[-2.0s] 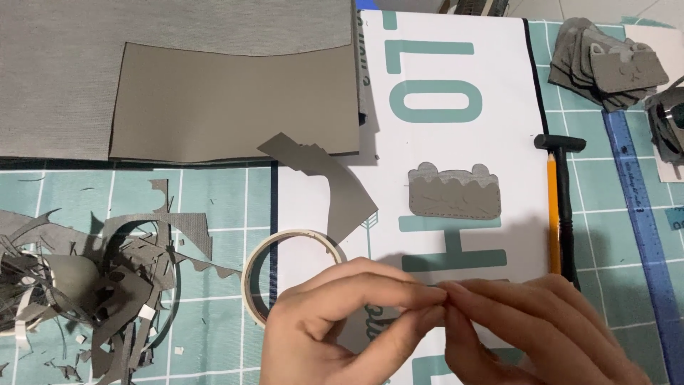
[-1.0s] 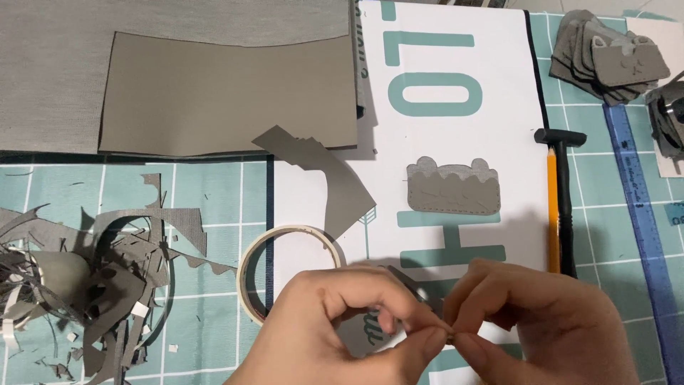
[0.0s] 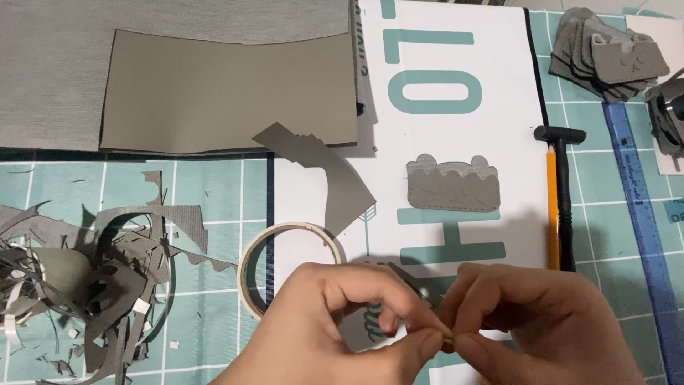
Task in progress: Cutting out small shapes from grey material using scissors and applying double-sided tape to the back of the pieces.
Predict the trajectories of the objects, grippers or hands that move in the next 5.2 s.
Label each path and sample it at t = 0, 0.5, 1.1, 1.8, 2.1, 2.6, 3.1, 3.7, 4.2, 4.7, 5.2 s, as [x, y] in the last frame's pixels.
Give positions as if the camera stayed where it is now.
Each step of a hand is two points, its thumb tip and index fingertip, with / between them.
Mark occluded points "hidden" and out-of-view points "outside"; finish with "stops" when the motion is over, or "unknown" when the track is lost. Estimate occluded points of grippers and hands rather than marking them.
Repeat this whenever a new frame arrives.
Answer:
tiny grey sliver with tape: [448, 339] [450, 338] [444, 324] [435, 297] [458, 290] [322, 259] [457, 268] [463, 346] [499, 265] [491, 191] [481, 190]
left hand: [440, 337]/[438, 341] [444, 335]/[432, 340] [435, 317]/[429, 326] [424, 308]/[418, 321] [426, 309]/[422, 320] [385, 303]/[397, 301] [466, 329]/[440, 321] [471, 357]/[456, 364] [464, 327]/[465, 342] [444, 250]/[465, 210] [449, 236]/[481, 206]
right hand: [445, 338]/[467, 347] [446, 337]/[466, 347] [447, 326]/[453, 332] [433, 317]/[439, 289] [455, 284]/[464, 289] [330, 278]/[336, 267] [468, 271]/[448, 282] [475, 340]/[487, 352] [501, 272]/[499, 278] [501, 188]/[488, 204] [493, 190]/[484, 196]

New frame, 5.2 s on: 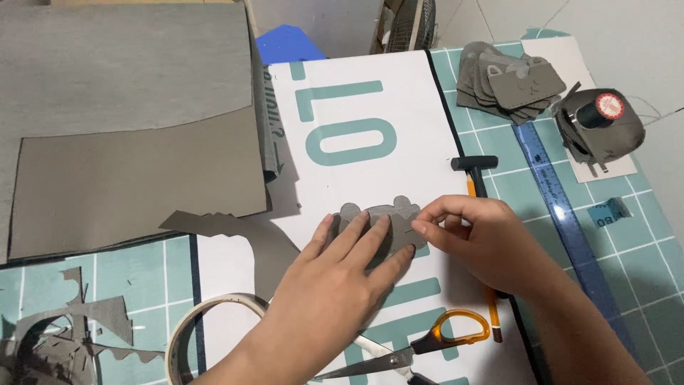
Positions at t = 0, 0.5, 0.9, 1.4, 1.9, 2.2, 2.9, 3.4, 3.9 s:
left hand: [381, 283]/[406, 249] [384, 281]/[391, 228] [384, 278]/[399, 232] [384, 279]/[397, 230] [383, 274]/[398, 233] [384, 272]/[397, 232] [385, 274]/[397, 234] [393, 282]/[397, 226] [245, 334]/[262, 348]
right hand: [422, 228]/[417, 233] [415, 231]/[414, 239] [416, 232]/[414, 238] [416, 231]/[416, 239] [412, 234]/[428, 236] [415, 232]/[431, 236] [418, 248]/[420, 250] [450, 230]/[449, 222] [394, 329]/[392, 330]

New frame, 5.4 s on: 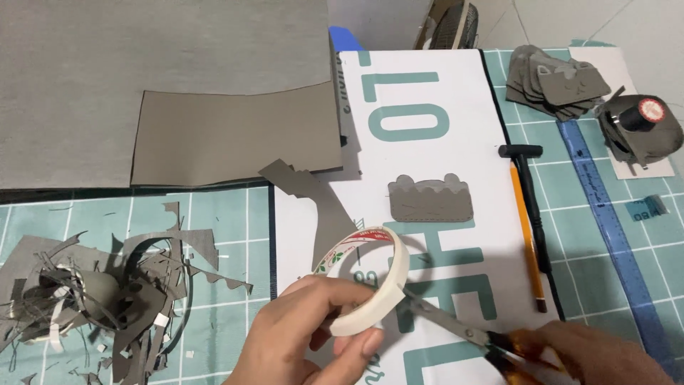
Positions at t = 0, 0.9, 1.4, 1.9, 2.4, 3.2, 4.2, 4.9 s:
roll of double-sided tape: [360, 281] [355, 283] [360, 285] [356, 285] [353, 291] [349, 283] [268, 258] [261, 265]
orange-handled scissors: [478, 338] [443, 346] [450, 362] [429, 364] [420, 371] [425, 360] [443, 323] [426, 354]
left hand: [379, 333]/[377, 314] [370, 315]/[359, 315] [367, 316]/[357, 322] [373, 303]/[345, 337] [341, 336]/[324, 349] [371, 305]/[361, 336] [304, 256]/[283, 275] [365, 347]/[372, 327]
right hand: outside/[521, 363] outside/[463, 349] outside/[466, 355] [468, 365]/[463, 361] [524, 345]/[519, 340] outside/[468, 368] [445, 375]/[478, 324] outside/[473, 332]

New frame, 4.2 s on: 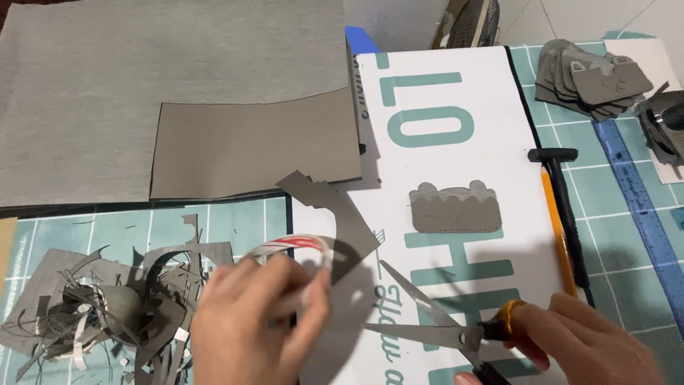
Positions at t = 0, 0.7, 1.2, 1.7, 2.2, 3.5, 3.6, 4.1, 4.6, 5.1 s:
orange-handled scissors: [467, 338] [449, 371] [447, 375] [449, 383] [444, 384] [438, 359] stops
tiny grey sliver: [444, 273] [444, 273] [444, 273] [444, 273] [444, 273] [444, 273] [444, 273] [444, 273] [444, 273] [460, 293]
thin white snippet of tape: hidden hidden hidden hidden hidden [390, 326] [398, 323] [420, 317] [497, 283] [501, 296]
left hand: [321, 275]/[299, 295] [388, 375]/[395, 354] [398, 371]/[391, 366] [404, 371]/[390, 353] [402, 373]/[392, 369] [382, 330]/[387, 321] [383, 330]/[394, 318] [387, 329]/[413, 314] [444, 312]/[461, 289] [421, 275]/[427, 275]
right hand: outside/[505, 340] outside/[500, 349] outside/[521, 373] outside/[503, 363] outside/[502, 366] [489, 382]/[490, 340] [468, 352]/[474, 336] [421, 327]/[426, 326] [504, 295]/[503, 287] [510, 307]/[508, 308]

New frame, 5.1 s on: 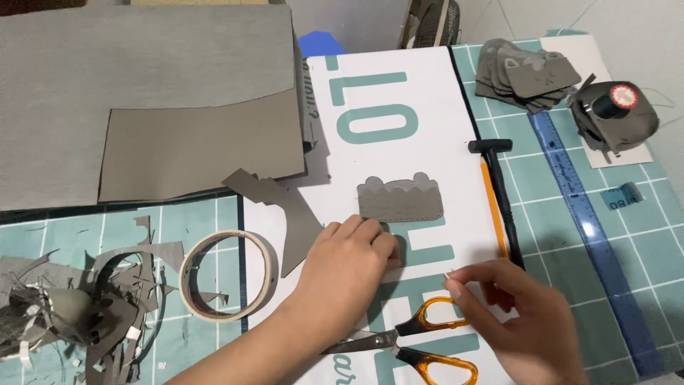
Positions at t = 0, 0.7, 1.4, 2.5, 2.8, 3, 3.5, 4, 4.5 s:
tiny grey sliver: [401, 276] [421, 310] [401, 307] [413, 304] [415, 309] stops
thin white snippet of tape: [447, 277] [454, 313] [454, 282] [427, 320] [434, 317] [431, 316] [423, 314] stops
left hand: [376, 262]/[381, 262] [415, 315]/[420, 306] [398, 313]/[396, 305] [405, 303]/[391, 270] [406, 307]/[395, 274] [404, 311]/[395, 277] [401, 312]/[399, 277] [401, 312]/[397, 277] [404, 313]/[395, 271]
right hand: [453, 286]/[453, 288] [461, 322]/[454, 324] [440, 325]/[452, 287] [444, 302]/[431, 331] [439, 314]/[448, 331] [438, 322]/[444, 340] [436, 321]/[441, 330] stops

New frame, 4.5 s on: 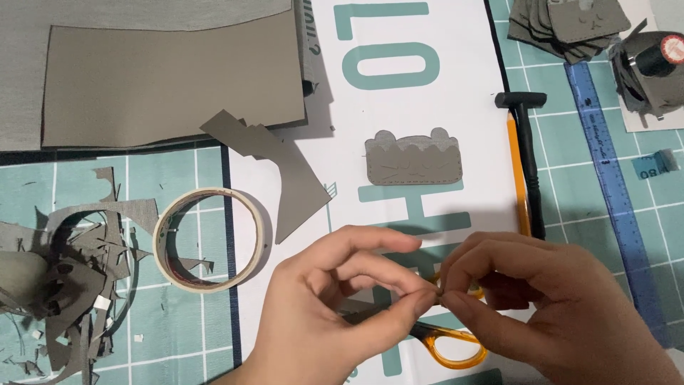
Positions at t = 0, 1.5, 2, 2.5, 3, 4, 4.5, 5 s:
left hand: [427, 295]/[416, 244] [420, 291]/[404, 232] [415, 287]/[402, 231] [418, 288]/[400, 232] [427, 294]/[429, 282] [423, 312]/[436, 295] [424, 293]/[425, 282] [421, 292]/[415, 293]
right hand: [449, 299]/[454, 309] [445, 303]/[442, 299] [446, 305]/[440, 296] [445, 295]/[441, 298] [445, 300]/[443, 299] [449, 301]/[445, 308] [443, 295]/[438, 292] [438, 297]/[431, 296]

